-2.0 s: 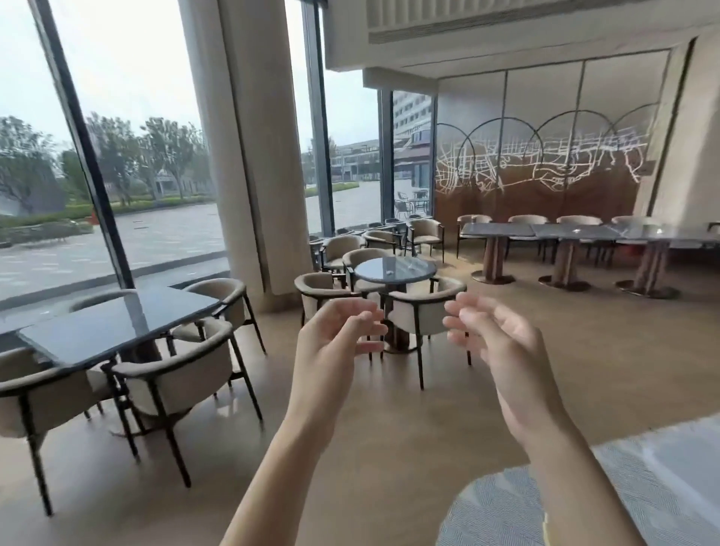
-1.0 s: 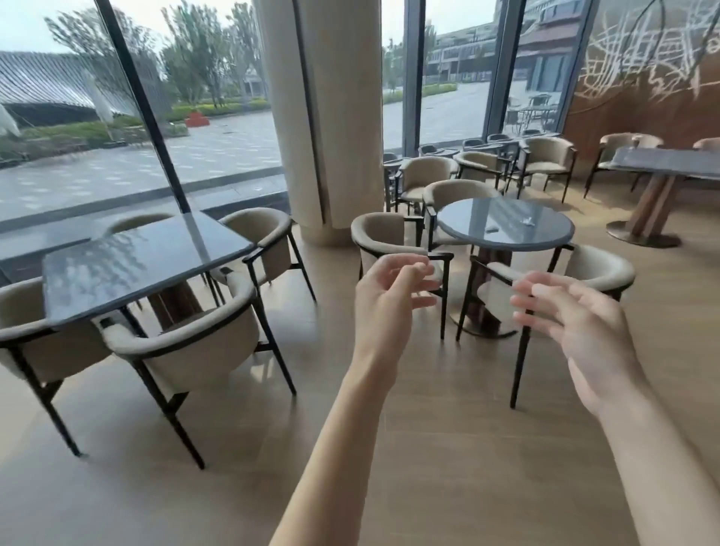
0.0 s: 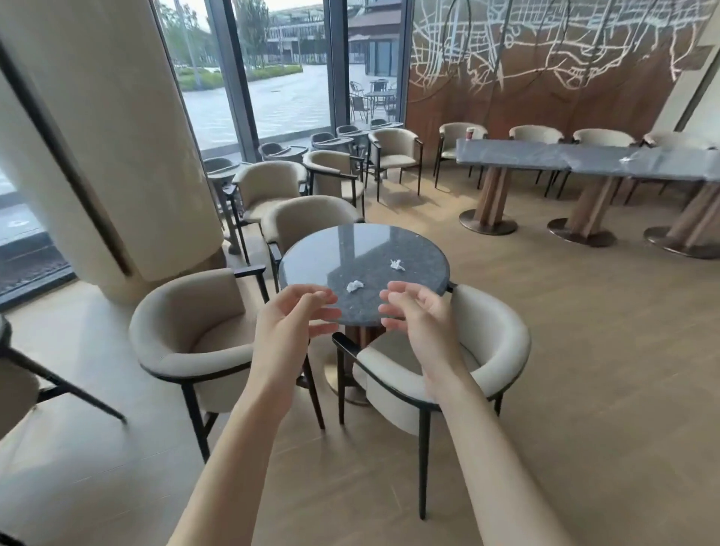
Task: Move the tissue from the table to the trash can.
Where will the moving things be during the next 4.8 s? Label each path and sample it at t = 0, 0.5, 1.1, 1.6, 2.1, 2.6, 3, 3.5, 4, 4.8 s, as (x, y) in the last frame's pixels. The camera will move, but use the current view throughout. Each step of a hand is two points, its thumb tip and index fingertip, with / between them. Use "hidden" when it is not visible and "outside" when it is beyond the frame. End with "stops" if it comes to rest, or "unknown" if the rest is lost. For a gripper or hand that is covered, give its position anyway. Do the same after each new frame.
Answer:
crumpled white tissue: (354, 286) (354, 286) (354, 286) (359, 285) (355, 247) (357, 143) (343, 139) (419, 182) outside hidden
crumpled white tissue: (397, 266) (397, 266) (397, 266) (394, 263) (386, 261) (390, 156) (376, 151) (457, 207) outside hidden
left hand: (316, 300)/(332, 299) (338, 259)/(345, 258) (354, 269)/(355, 261) (354, 287)/(359, 288) (353, 252)/(359, 245) (361, 147)/(360, 142) (350, 141)/(349, 136) (425, 191)/(430, 181) outside unknown
right hand: (393, 295)/(387, 289) (378, 267)/(377, 264) (382, 258)/(386, 253) (394, 266)/(394, 259) (384, 261)/(381, 259) (391, 156)/(388, 152) (372, 151)/(372, 145) (453, 200)/(458, 196) outside unknown

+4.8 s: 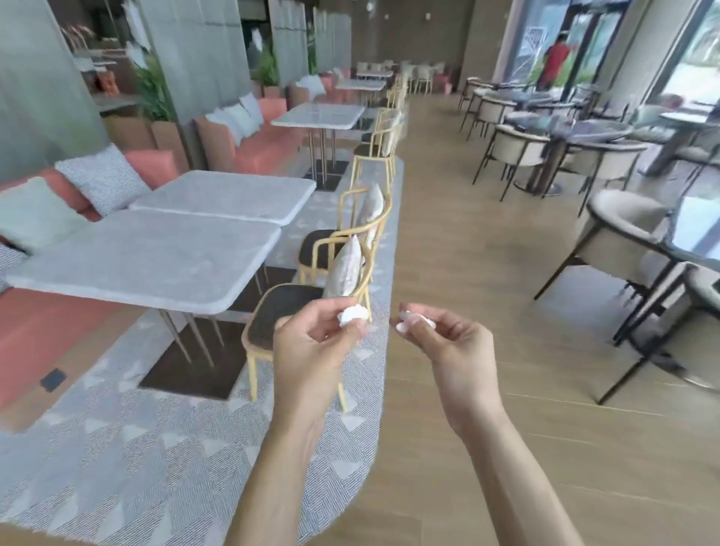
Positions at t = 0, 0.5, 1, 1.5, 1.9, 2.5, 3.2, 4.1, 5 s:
crumpled white tissue: (353, 315) (483, 227) (508, 171) (482, 132) (481, 129) (471, 113) (461, 99) (458, 88) (469, 79)
crumpled white tissue: (413, 322) (530, 230) (546, 170) (515, 126) (501, 123) (493, 111) (475, 91) (466, 83) (481, 74)
left hand: (364, 325)/(358, 303) (490, 228)/(487, 216) (512, 171)/(511, 162) (485, 133)/(486, 123) (484, 129)/(484, 123) (473, 112)/(473, 110) (463, 96)/(462, 96) (459, 87)/(459, 85) (469, 78)/(470, 76)
right hand: (409, 318)/(405, 313) (522, 233)/(520, 232) (539, 176)/(538, 174) (512, 132)/(511, 130) (501, 131)/(500, 127) (491, 117)/(491, 117) (474, 97)/(474, 95) (465, 87)/(465, 86) (481, 77)/(481, 77)

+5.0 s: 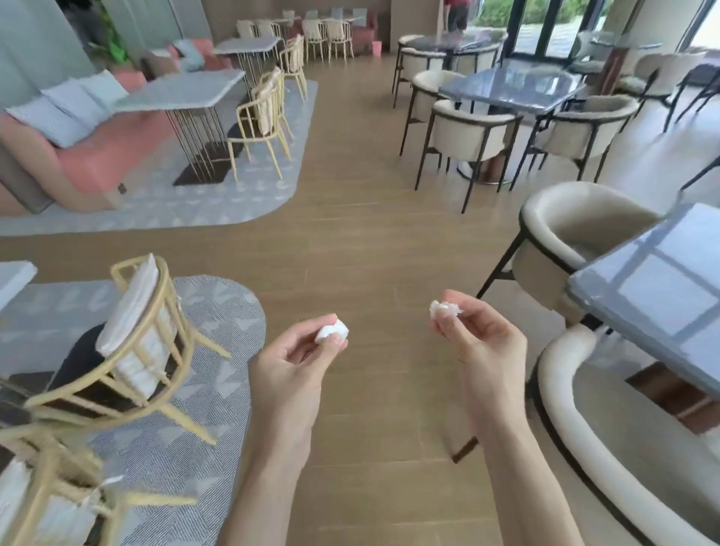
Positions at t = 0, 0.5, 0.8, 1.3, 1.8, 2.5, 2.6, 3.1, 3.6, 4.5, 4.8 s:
crumpled white tissue: (332, 332) (331, 179) (331, 116) (349, 77) (347, 68) (346, 45) (346, 42) (344, 31) (342, 19) (346, 11) (344, 12)
crumpled white tissue: (443, 310) (380, 180) (383, 120) (382, 78) (375, 70) (363, 44) (363, 42) (361, 34) (357, 21) stops
left hand: (338, 337)/(335, 319) (332, 181)/(330, 172) (333, 119)/(331, 110) (350, 78)/(350, 74) (348, 69)/(347, 66) (347, 43)/(346, 44) (347, 42)/(345, 41) (345, 31)/(343, 29) (343, 21)/(342, 18) (347, 10)/(345, 11) (344, 12)/(343, 12)
right hand: (440, 306)/(442, 302) (377, 179)/(377, 178) (381, 118)/(381, 119) (381, 77)/(381, 77) (373, 69)/(373, 68) (363, 44)/(363, 43) (362, 41)/(362, 41) (360, 33)/(360, 33) (356, 20)/(356, 21) stops

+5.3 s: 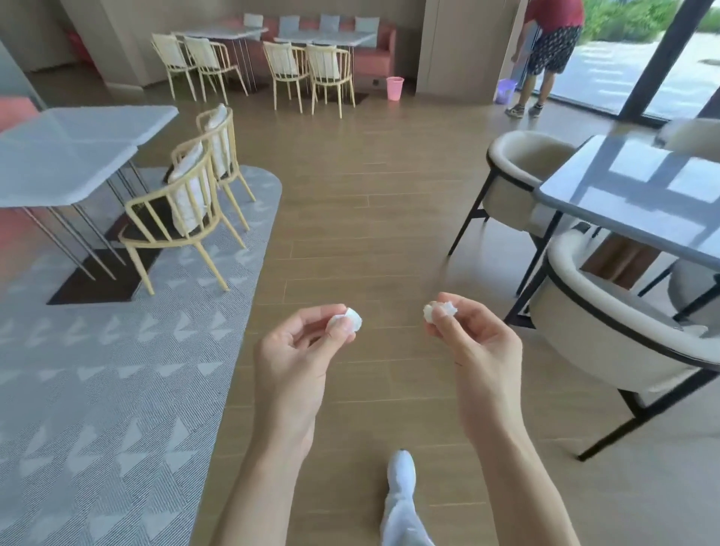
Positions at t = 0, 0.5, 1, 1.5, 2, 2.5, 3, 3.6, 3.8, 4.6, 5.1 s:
crumpled white tissue: (347, 321) (338, 133) (320, 68) (323, 57) (328, 34) (342, 17) (353, 20) (362, 12) (361, 4) outside outside
crumpled white tissue: (439, 312) (395, 132) (365, 78) (354, 61) (350, 41) (364, 24) (369, 21) (371, 17) (375, 8) outside (394, 4)
left hand: (346, 321)/(344, 314) (338, 135)/(336, 127) (319, 69)/(318, 64) (323, 57)/(323, 54) (328, 34)/(328, 31) (342, 18)/(341, 16) (353, 19)/(352, 18) (362, 12)/(361, 11) (362, 4)/(361, 3) outside outside
right hand: (437, 308)/(434, 304) (395, 129)/(394, 128) (364, 76)/(364, 75) (353, 60)/(353, 59) (350, 40)/(350, 39) (364, 23)/(364, 23) (368, 21)/(368, 20) (370, 17)/(371, 16) (374, 8)/(375, 7) outside (394, 3)/(394, 3)

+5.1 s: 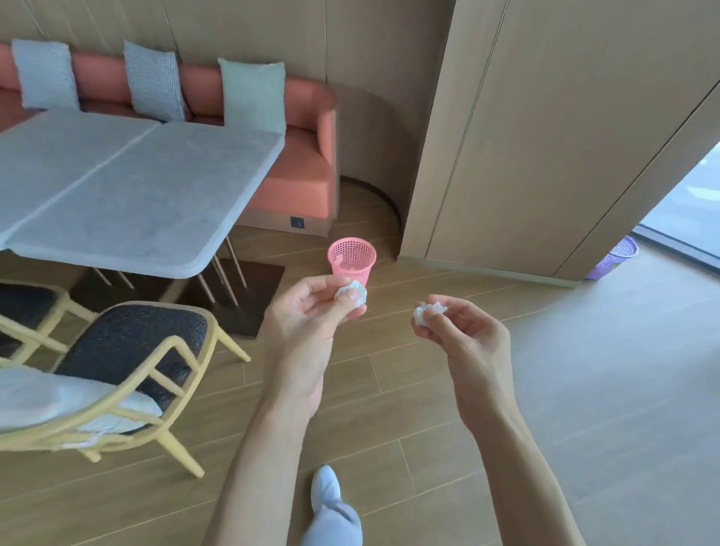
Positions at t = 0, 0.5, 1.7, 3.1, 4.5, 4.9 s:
crumpled white tissue: (352, 294) (338, 141) (346, 194) hidden hidden hidden
crumpled white tissue: (429, 313) (396, 156) (364, 194) hidden hidden hidden
left hand: (354, 293)/(349, 283) (338, 143)/(337, 133) (345, 192)/(345, 192) (327, 105)/(330, 101) outside unknown
right hand: (425, 307)/(425, 304) (397, 155)/(394, 149) (366, 194)/(363, 191) (338, 100)/(334, 97) outside unknown

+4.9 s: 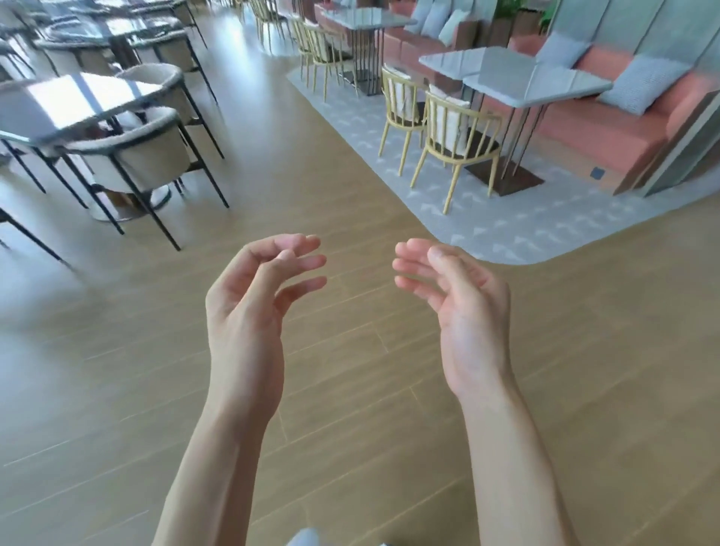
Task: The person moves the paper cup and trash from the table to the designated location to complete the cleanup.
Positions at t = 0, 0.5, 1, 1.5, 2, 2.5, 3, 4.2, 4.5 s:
left hand: (289, 262)/(307, 248) (256, 138)/(266, 131) (276, 63)/(283, 60) (271, 19)/(275, 17) (266, 13)/(269, 12) outside outside outside outside
right hand: (432, 255)/(409, 252) (335, 145)/(323, 143) (331, 71)/(324, 72) (305, 25)/(299, 25) (292, 24)/(288, 22) (290, 5)/(287, 5) outside outside outside

